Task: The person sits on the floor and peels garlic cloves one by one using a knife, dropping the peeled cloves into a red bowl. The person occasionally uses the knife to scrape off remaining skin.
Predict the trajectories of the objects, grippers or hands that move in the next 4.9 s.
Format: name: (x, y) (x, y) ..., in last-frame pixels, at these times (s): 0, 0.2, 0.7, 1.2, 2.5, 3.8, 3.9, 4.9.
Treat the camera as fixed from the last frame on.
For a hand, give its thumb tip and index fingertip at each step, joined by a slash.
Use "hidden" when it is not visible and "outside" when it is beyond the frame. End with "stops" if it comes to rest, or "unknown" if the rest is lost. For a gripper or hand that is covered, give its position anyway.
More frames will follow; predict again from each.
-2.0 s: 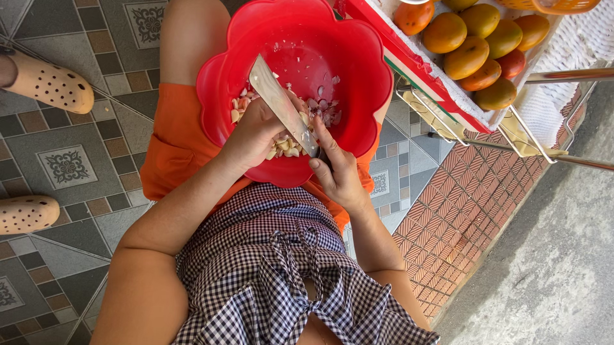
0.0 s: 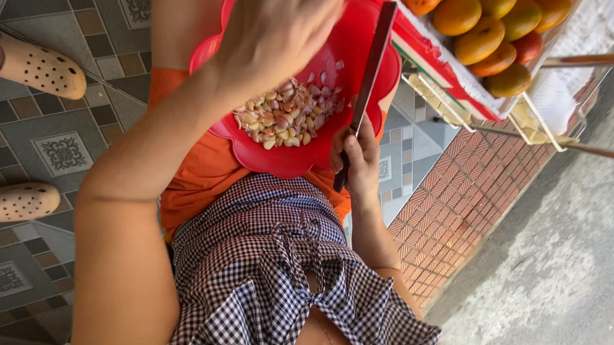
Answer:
long kitchen knife with dark handle: (365, 96) (350, 98) (345, 105) (356, 104) (316, 97) (353, 116) (352, 119) (283, 103)
left hand: (328, 24)/(327, 20) (265, 97)/(273, 89) (306, 85)/(307, 79) unknown
right hand: (351, 136)/(356, 101) (339, 136)/(340, 106) (336, 138)/(334, 111) (342, 139)/(341, 112) (326, 146)/(323, 100) (348, 151)/(351, 115) (343, 156)/(355, 117) (294, 152)/(304, 105)

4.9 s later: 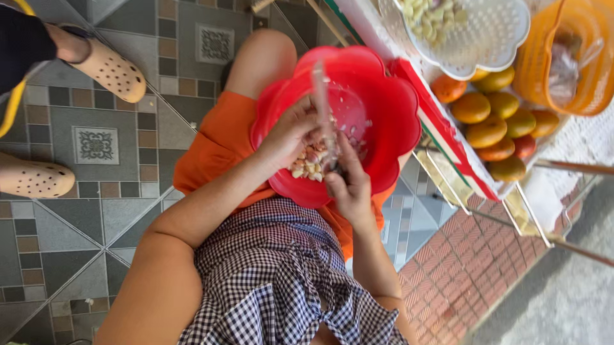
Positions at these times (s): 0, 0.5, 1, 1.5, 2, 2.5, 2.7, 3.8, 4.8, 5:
long kitchen knife with dark handle: (327, 129) (323, 131) (327, 129) (354, 129) (329, 133) (400, 126) (361, 129) (350, 128) (331, 134) (373, 130)
small pale garlic clove: hidden (340, 132) (341, 133) (342, 135) (346, 136) (339, 139) (340, 136) (340, 134) (339, 147) (339, 150)
left hand: (322, 118)/(324, 113) (333, 129)/(340, 127) (332, 133)/(340, 130) (335, 133)/(342, 127) (336, 136)/(345, 131) (334, 137)/(345, 134) (338, 137)/(346, 130) (336, 133)/(341, 129) (329, 136)/(335, 134) (333, 145)/(341, 143)
right hand: (328, 173)/(344, 134) (322, 171)/(352, 135) (329, 172)/(346, 142) (348, 173)/(367, 138) (331, 176)/(351, 143) (375, 162)/(387, 133) (354, 171)/(366, 137) (345, 178)/(366, 141) (334, 174)/(349, 144) (360, 167)/(367, 137)

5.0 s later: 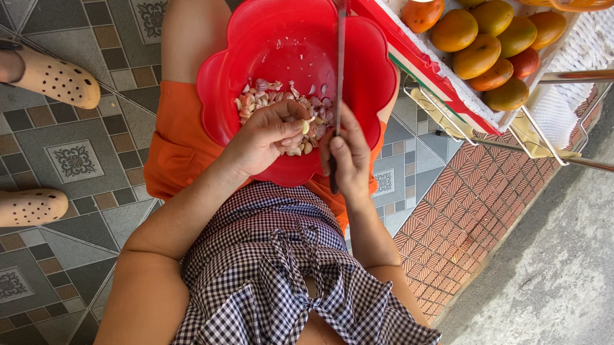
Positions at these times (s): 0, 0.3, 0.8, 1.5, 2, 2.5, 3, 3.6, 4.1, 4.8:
long kitchen knife with dark handle: (339, 96) (301, 110) (300, 111) (290, 113) (294, 104) (346, 100) (300, 105) (358, 100) (360, 104) (327, 119)
small pale garlic clove: (305, 127) (306, 125) (277, 123) (270, 124) (268, 126) (268, 114) (275, 119) hidden hidden hidden
left hand: (297, 122)/(305, 118) (301, 122)/(301, 114) (306, 135)/(301, 125) (298, 124)/(299, 114) (297, 124)/(295, 120) (296, 110)/(294, 101) (303, 120)/(307, 111) unknown
right hand: (332, 140)/(335, 104) (322, 160)/(324, 113) (319, 158)/(314, 122) (304, 161)/(316, 118) (307, 157)/(312, 120) (340, 152)/(344, 112) (315, 156)/(322, 117) (350, 139)/(354, 105) (352, 144)/(365, 109) (327, 150)/(328, 121)

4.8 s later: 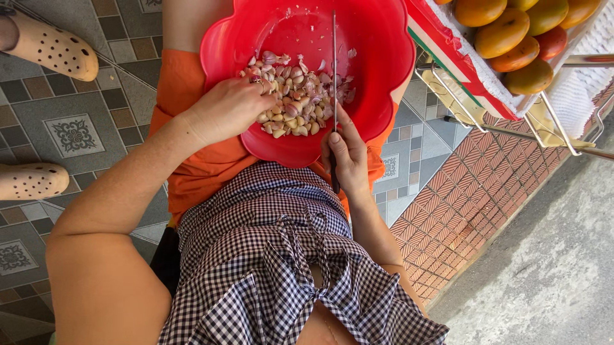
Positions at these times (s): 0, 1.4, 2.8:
long kitchen knife with dark handle: (335, 101) (329, 89) (368, 89)
left hand: (253, 108)/(265, 102) (299, 109)/(292, 103) (301, 18)/(309, 3)
right hand: (333, 134)/(336, 103) (336, 136)/(325, 101) (358, 127)/(358, 93)

